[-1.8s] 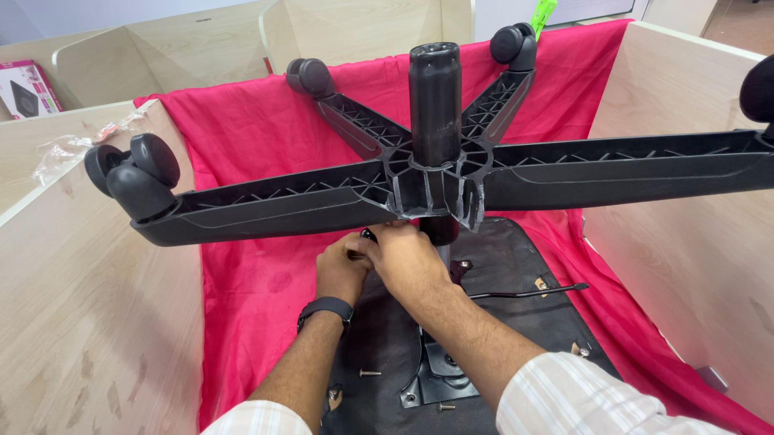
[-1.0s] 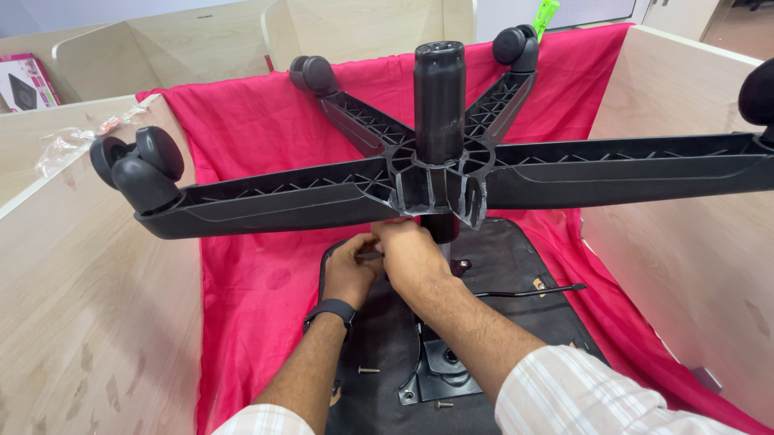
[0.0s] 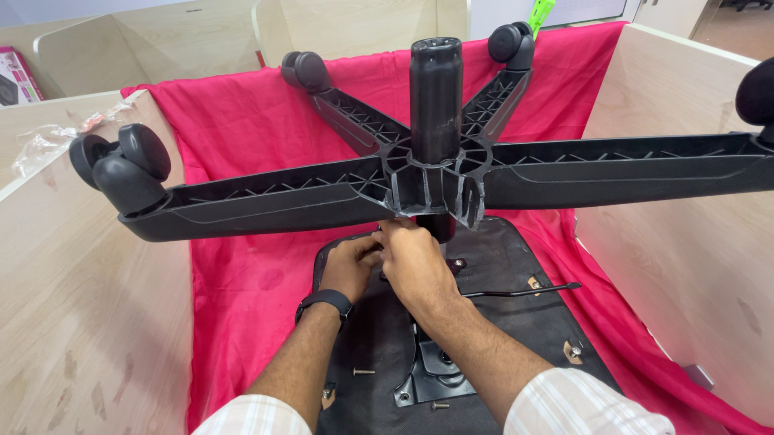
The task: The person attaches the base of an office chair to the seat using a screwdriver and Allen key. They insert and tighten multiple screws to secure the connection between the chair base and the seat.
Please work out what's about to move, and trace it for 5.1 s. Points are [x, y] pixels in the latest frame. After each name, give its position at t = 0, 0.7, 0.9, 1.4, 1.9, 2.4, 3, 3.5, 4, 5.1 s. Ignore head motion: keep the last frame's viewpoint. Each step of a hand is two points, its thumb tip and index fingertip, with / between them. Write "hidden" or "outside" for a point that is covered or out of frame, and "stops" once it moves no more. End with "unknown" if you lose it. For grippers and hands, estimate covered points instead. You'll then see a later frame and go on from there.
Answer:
black-handled screwdriver: [377, 247] [377, 245] [377, 247] [374, 246] [371, 244] [370, 239] [370, 239] [363, 249] [355, 251] [340, 255]
left hand: [382, 253]/[383, 243] [380, 253]/[382, 242] [381, 253]/[383, 243] [376, 253]/[381, 243] [377, 255]/[377, 235] [375, 255]/[371, 241] [378, 256]/[371, 227] [374, 256]/[373, 240] [363, 255]/[354, 237] [334, 248]/[333, 251]
right hand: [380, 241]/[387, 236] [384, 245]/[380, 224] [383, 247]/[381, 231] [378, 245]/[379, 234] [382, 247]/[371, 227] [375, 247]/[369, 226] [373, 250]/[375, 234] [376, 259]/[358, 234] [375, 279]/[387, 237] [392, 314]/[395, 270]

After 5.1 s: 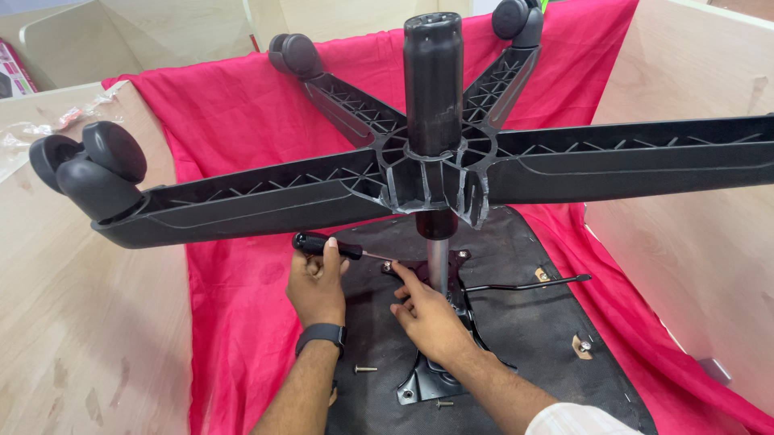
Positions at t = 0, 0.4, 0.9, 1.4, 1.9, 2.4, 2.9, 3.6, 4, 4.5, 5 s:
black-handled screwdriver: [339, 249] [347, 239] [361, 235] [371, 229] [368, 242] [380, 238] [370, 246] [367, 241] [377, 238] [366, 234] [376, 234]
left hand: [332, 242]/[331, 245] [348, 231]/[330, 225] [364, 229]/[349, 221] [389, 236]/[371, 222] [377, 254]/[364, 237] [381, 253]/[380, 232] [377, 255]/[375, 229] [373, 256]/[372, 251] [380, 253]/[383, 235] [375, 244]/[371, 243] [375, 247]/[376, 231]
right hand: [393, 309]/[396, 263] [394, 311]/[391, 277] [399, 312]/[392, 277] [394, 298]/[389, 278] [370, 257]/[371, 218] [384, 249]/[376, 221] [383, 255]/[357, 226] [376, 250]/[363, 225] [368, 248]/[379, 218] [367, 242]/[365, 221] [369, 245]/[365, 224]

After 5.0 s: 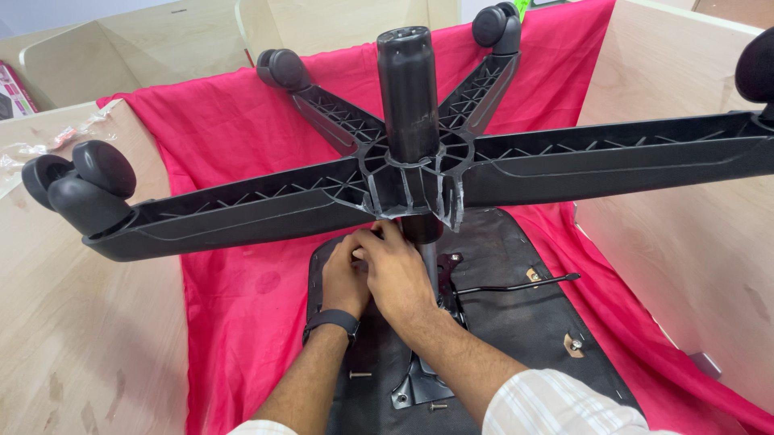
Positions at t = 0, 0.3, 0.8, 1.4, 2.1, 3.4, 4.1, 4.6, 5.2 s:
right hand: [358, 252]/[355, 232] [346, 252]/[354, 230] [350, 249]/[352, 231] [361, 247]/[350, 229] [373, 261]/[344, 227] [357, 250]/[350, 232] [360, 241]/[361, 234] [362, 253]/[350, 232] [355, 250]/[349, 233]

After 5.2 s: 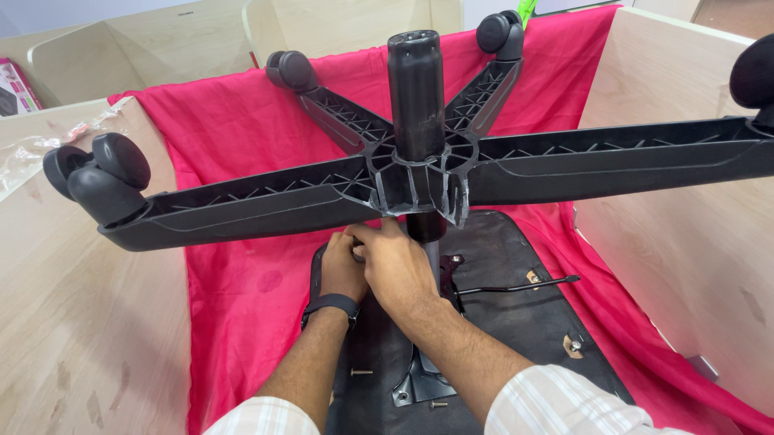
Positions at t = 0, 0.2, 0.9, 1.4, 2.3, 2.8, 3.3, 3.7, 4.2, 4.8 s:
black-handled screwdriver: [359, 245] [360, 247] [362, 252] [354, 253] [341, 267] [341, 266] [342, 266] [343, 262] [364, 246] [357, 245]
left hand: [374, 245]/[364, 235] [374, 252]/[368, 231] [380, 258]/[375, 247] [369, 253]/[361, 239] [363, 262]/[344, 264] [354, 264]/[350, 265] [347, 261]/[349, 261] [359, 264]/[354, 262] [373, 255]/[365, 248] [376, 251]/[366, 241]
right hand: [359, 249]/[354, 232] [357, 242]/[361, 234] [377, 259]/[353, 231] [368, 261]/[343, 225] [353, 303]/[316, 263] [352, 303]/[316, 262] [357, 304]/[319, 263] [355, 298]/[321, 255] [367, 265]/[351, 241] [367, 251]/[358, 229]

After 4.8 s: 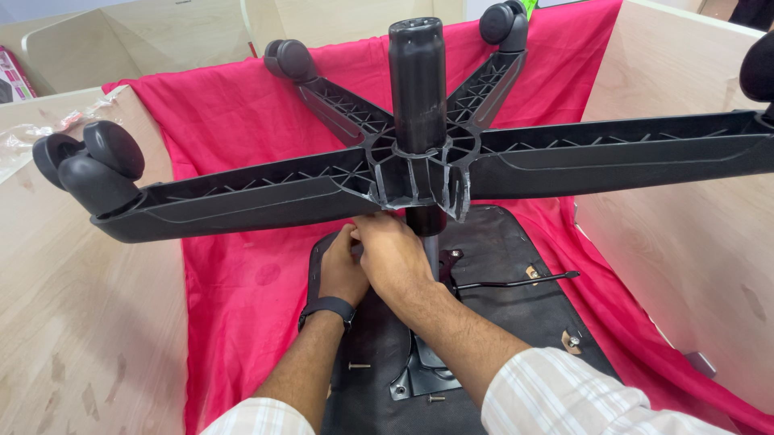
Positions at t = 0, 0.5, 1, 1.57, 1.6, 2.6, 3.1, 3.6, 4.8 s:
black-handled screwdriver: [357, 238] [355, 243] [350, 250] [343, 242] [342, 242] [354, 265] [413, 296] [505, 290] [537, 235]
left hand: [376, 244]/[366, 234] [371, 247]/[364, 239] [359, 252]/[357, 244] [359, 251]/[358, 245] [356, 250]/[358, 244] [354, 267]/[352, 252] [377, 285]/[371, 256] [394, 290]/[398, 260] [380, 315]/[371, 310]
right hand: [367, 244]/[358, 222] [363, 246]/[354, 224] [352, 239]/[353, 227] [333, 281]/[317, 243] [331, 284]/[313, 244] [344, 294]/[333, 265] [418, 309]/[420, 285] [533, 257]/[537, 261] [549, 211]/[565, 223]

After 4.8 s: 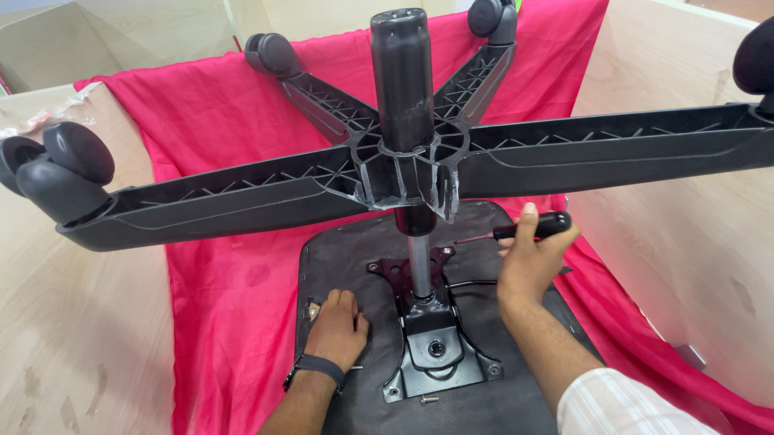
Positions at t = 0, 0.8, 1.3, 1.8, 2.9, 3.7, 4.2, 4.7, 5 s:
black-handled screwdriver: [518, 230] [480, 230] [471, 218] [455, 227] [456, 241] [460, 247] [477, 247] [483, 242] [486, 238]
left hand: [363, 315]/[353, 310] [367, 327]/[367, 308] [365, 330]/[366, 311] [384, 294]/[395, 279] [454, 250]/[458, 233] [474, 252]/[448, 247] [463, 260]/[454, 266] [454, 287]/[446, 297] [450, 288]/[444, 298]
right hand: [528, 206]/[545, 217] [465, 222]/[485, 222] [448, 220]/[470, 208] [455, 243]/[446, 218] [454, 259]/[450, 221] [463, 256]/[452, 232] [466, 250]/[480, 230] [467, 242]/[486, 233] [470, 237]/[488, 230]

